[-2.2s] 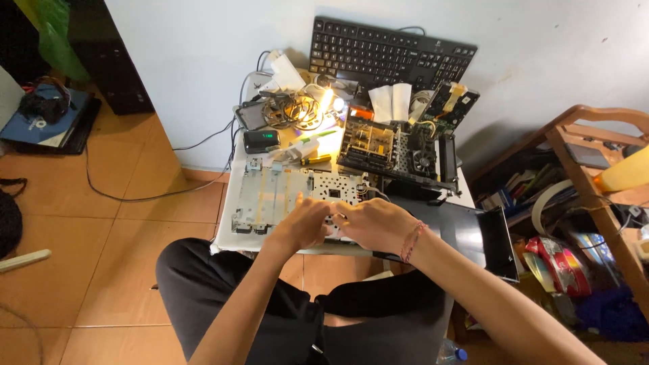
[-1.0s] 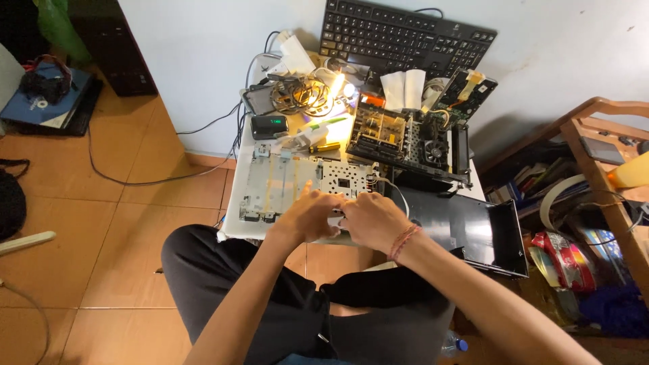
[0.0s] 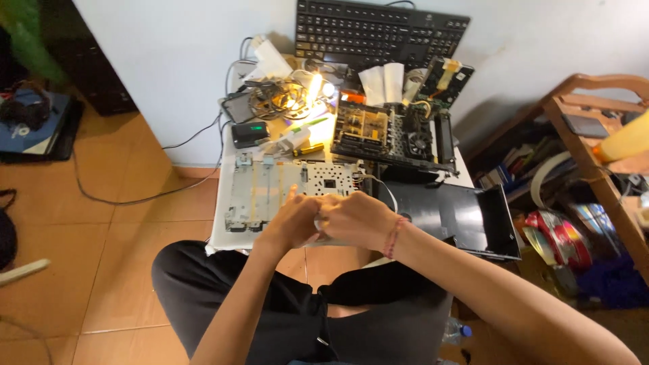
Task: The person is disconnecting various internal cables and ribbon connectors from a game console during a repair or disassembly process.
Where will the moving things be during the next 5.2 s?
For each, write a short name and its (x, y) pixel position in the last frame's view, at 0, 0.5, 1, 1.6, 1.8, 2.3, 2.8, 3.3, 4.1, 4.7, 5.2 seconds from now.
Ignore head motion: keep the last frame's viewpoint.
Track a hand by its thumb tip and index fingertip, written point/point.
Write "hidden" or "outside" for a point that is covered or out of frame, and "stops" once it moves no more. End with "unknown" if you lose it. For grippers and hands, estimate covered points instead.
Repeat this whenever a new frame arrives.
left hand: (323, 237)/(331, 217) (327, 233)/(337, 212) (330, 232)/(337, 212) (321, 234)/(335, 214) (327, 234)/(341, 209) (327, 234)/(341, 209) (326, 233)/(340, 210) (323, 233)/(336, 208) (328, 235)/(337, 210) stops
right hand: (338, 224)/(333, 224) (335, 229)/(340, 218) (345, 221)/(346, 226) (342, 222)/(341, 223) (341, 230)/(343, 220) (350, 230)/(352, 226) (354, 224)/(347, 223) (348, 222)/(347, 220) (333, 227)/(344, 220) (337, 225)/(345, 221) (339, 227)/(341, 220)

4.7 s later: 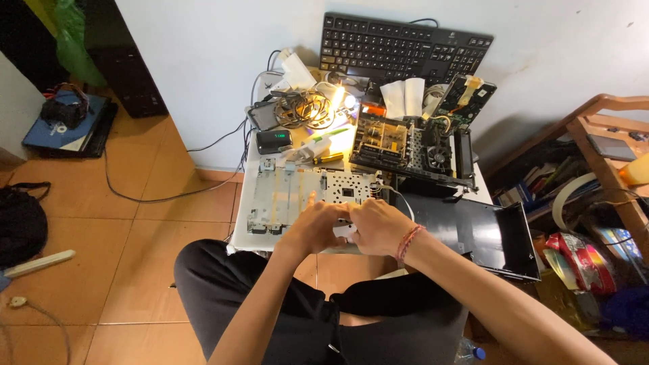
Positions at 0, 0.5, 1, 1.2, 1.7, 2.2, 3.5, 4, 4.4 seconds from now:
right hand: (355, 233)/(363, 230) (357, 235)/(359, 229) (358, 225)/(368, 227) (357, 238)/(357, 228) (366, 242)/(367, 238) (355, 234)/(364, 238) (367, 236)/(371, 236) (348, 228)/(361, 232) (361, 238)/(360, 236)

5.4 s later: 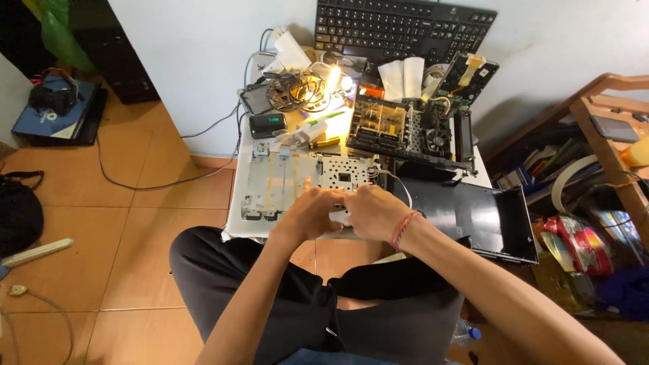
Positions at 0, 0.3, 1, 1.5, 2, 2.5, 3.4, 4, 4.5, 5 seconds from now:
blue-handled utility knife: hidden hidden hidden hidden hidden (355, 213) (340, 218) (338, 217) (333, 218) (329, 218)
left hand: (343, 228)/(352, 207) (343, 231)/(351, 208) (342, 228)/(352, 205) (344, 228)/(349, 208) (342, 227)/(354, 204) (320, 222)/(330, 214) (314, 220)/(327, 217) (316, 222)/(328, 215) (316, 228)/(326, 214) (318, 222)/(321, 216)
right hand: (357, 220)/(360, 221) (359, 226)/(358, 215) (355, 230)/(354, 220) (351, 223)/(357, 219) (350, 223)/(360, 221) (355, 220)/(365, 223) (339, 225)/(337, 222) (336, 225)/(336, 222) (330, 223)/(324, 227) (335, 225)/(330, 218)

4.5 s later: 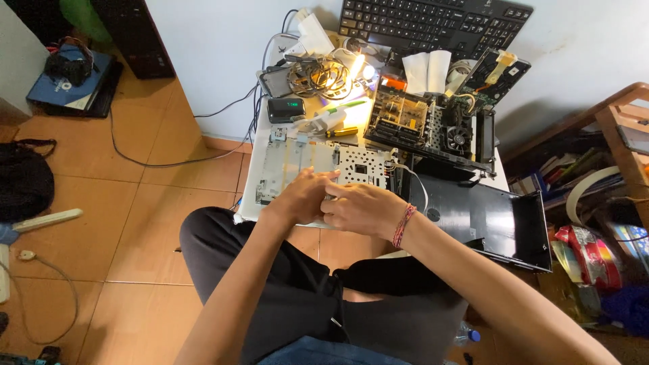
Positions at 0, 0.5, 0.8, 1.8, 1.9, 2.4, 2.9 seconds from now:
blue-handled utility knife: (350, 207) (345, 207) (343, 207) (395, 176) (392, 177) (396, 179) (394, 189)
left hand: (330, 215)/(341, 202) (332, 210)/(336, 204) (327, 209)/(342, 202) (359, 176)/(356, 158) (359, 176)/(357, 158) (360, 176)/(357, 161) (366, 173)/(360, 164)
right hand: (345, 211)/(339, 215) (349, 214)/(345, 207) (351, 212)/(351, 213) (384, 176)/(381, 169) (384, 175)/(380, 170) (387, 177)/(383, 168) (385, 188)/(384, 167)

